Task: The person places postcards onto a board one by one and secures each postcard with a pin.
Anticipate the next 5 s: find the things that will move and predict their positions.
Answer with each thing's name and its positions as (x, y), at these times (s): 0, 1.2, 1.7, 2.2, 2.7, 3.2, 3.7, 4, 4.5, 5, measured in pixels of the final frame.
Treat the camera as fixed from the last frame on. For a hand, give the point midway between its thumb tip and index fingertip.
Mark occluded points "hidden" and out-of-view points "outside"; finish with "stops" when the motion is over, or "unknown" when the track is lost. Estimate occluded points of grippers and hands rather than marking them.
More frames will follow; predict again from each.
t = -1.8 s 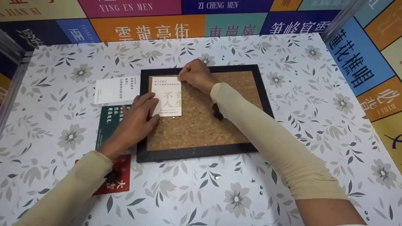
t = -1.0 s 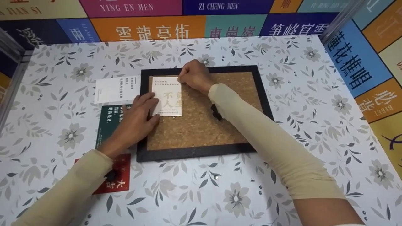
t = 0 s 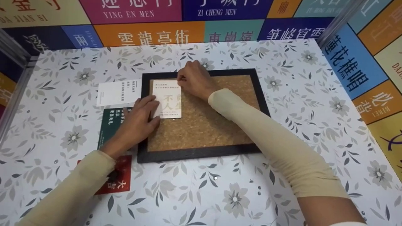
dark green postcard: (114, 128) (114, 128) (114, 128) (116, 129) (115, 129) (115, 128) (116, 129) (116, 131) (111, 131) (104, 124)
left hand: (163, 107) (147, 102) (136, 108) (130, 115) (127, 115) (126, 115) (125, 114) (120, 115) (107, 112) (94, 106)

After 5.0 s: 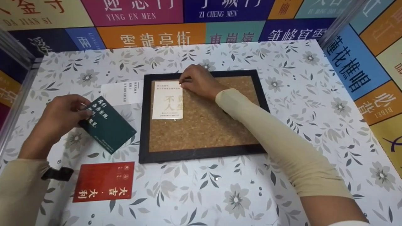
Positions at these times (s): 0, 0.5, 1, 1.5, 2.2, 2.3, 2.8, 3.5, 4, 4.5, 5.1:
dark green postcard: (107, 125) (104, 125) (108, 117) (128, 117) (142, 119) (144, 121) (159, 127) (171, 131) (177, 133) (179, 134) (184, 134)
left hand: (96, 106) (92, 108) (95, 103) (112, 105) (126, 107) (128, 108) (145, 114) (159, 118) (162, 122) (166, 125) (171, 127)

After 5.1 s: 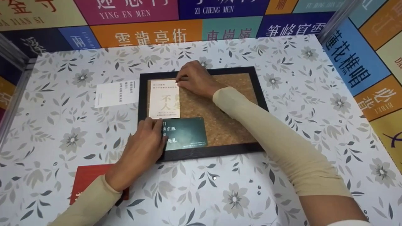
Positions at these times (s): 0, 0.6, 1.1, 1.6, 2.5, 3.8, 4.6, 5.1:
left hand: (168, 126) (167, 127) (165, 131) (166, 136) stops
right hand: (180, 81) (180, 81) (180, 81) (180, 80) (184, 81) (199, 107) (204, 125) (210, 145)

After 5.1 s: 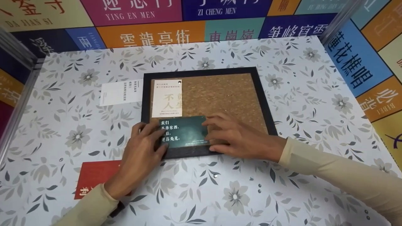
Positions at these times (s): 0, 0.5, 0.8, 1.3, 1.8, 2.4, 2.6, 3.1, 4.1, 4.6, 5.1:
small metal pin: (215, 176) (215, 176) (215, 176) hidden hidden hidden hidden hidden (208, 133) (207, 129) (205, 123)
right hand: (211, 143) (215, 164) (219, 174) (222, 178) (221, 176) (219, 176) (218, 175) (214, 166) (212, 131) (211, 127) (209, 121)

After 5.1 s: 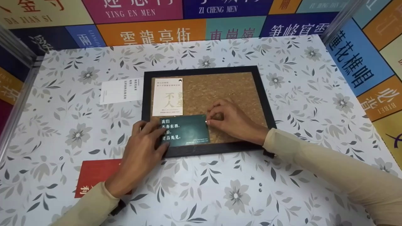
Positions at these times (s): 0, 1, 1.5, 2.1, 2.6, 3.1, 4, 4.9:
left hand: (169, 133) (170, 133) (170, 133) (170, 133) (170, 133) (169, 133) (159, 138) (137, 148)
right hand: (210, 120) (208, 112) (207, 113) stops

